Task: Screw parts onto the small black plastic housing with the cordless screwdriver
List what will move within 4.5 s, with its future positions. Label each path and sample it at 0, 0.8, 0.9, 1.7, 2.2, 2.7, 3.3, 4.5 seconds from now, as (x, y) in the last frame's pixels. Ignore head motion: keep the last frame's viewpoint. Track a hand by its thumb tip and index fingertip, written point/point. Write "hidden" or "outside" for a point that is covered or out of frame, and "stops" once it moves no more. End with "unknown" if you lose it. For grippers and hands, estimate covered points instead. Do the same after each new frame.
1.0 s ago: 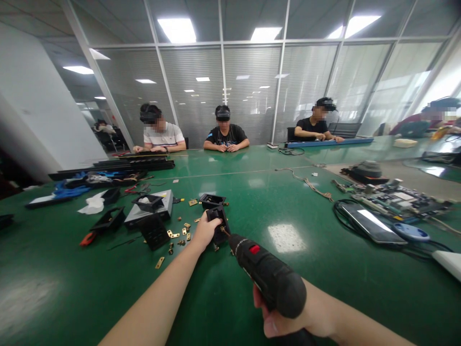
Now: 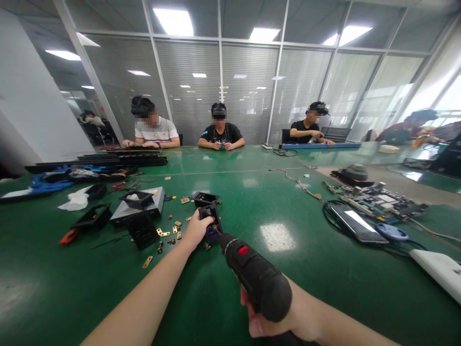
right hand: outside/(250, 310) outside/(241, 305) outside/(240, 305) (238, 338)/(240, 309) (233, 321)/(242, 307) outside/(252, 315) outside/(248, 315) outside/(246, 315)

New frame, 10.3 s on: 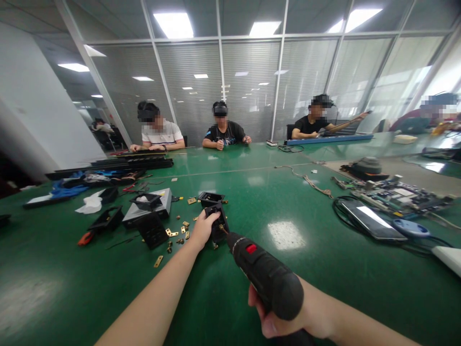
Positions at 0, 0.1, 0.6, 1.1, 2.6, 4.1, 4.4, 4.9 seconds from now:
right hand: outside/(256, 312) outside/(257, 312) outside/(265, 319) outside/(268, 317) outside/(254, 311) stops

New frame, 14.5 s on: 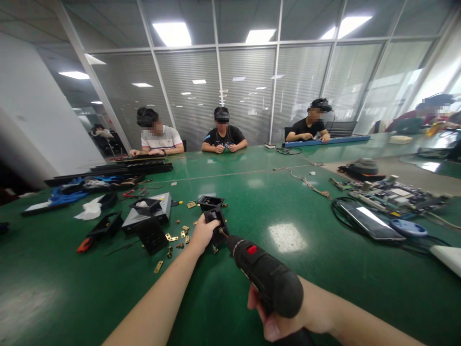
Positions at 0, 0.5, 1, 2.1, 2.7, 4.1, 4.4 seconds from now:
right hand: outside/(251, 315) outside/(252, 314) outside/(253, 313) outside/(254, 314) outside/(255, 315) (262, 307)/(263, 234) (266, 294)/(278, 242)

